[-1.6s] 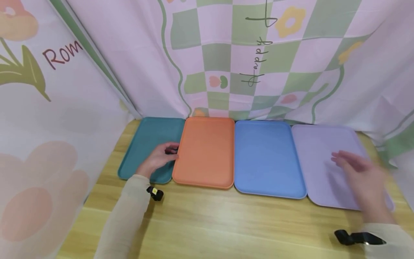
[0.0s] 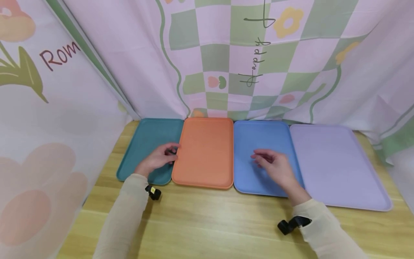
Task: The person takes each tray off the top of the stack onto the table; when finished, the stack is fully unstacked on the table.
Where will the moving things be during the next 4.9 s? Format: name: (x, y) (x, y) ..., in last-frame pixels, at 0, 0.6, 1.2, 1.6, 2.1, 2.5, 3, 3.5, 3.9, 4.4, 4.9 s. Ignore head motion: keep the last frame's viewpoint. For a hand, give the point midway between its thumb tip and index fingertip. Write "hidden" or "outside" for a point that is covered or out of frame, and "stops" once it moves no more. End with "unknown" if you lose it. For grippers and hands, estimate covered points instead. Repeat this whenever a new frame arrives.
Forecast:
orange tray: (204, 150) (204, 150) (204, 150) (205, 151) (205, 151) (206, 149) (208, 149) (215, 151) (222, 156) (233, 161) (239, 176)
right hand: (263, 154) (248, 155) (242, 155) (240, 156) (241, 158) (241, 155) (244, 153) (252, 152) (262, 152) (273, 151) (276, 156)

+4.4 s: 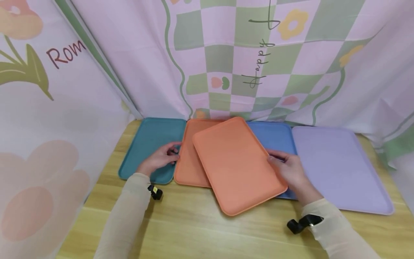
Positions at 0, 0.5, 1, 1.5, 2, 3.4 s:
orange tray: (235, 162) (241, 177) (245, 196) (246, 212) (243, 224) hidden
right hand: (275, 152) (278, 158) (276, 168) (272, 179) (264, 190) unknown

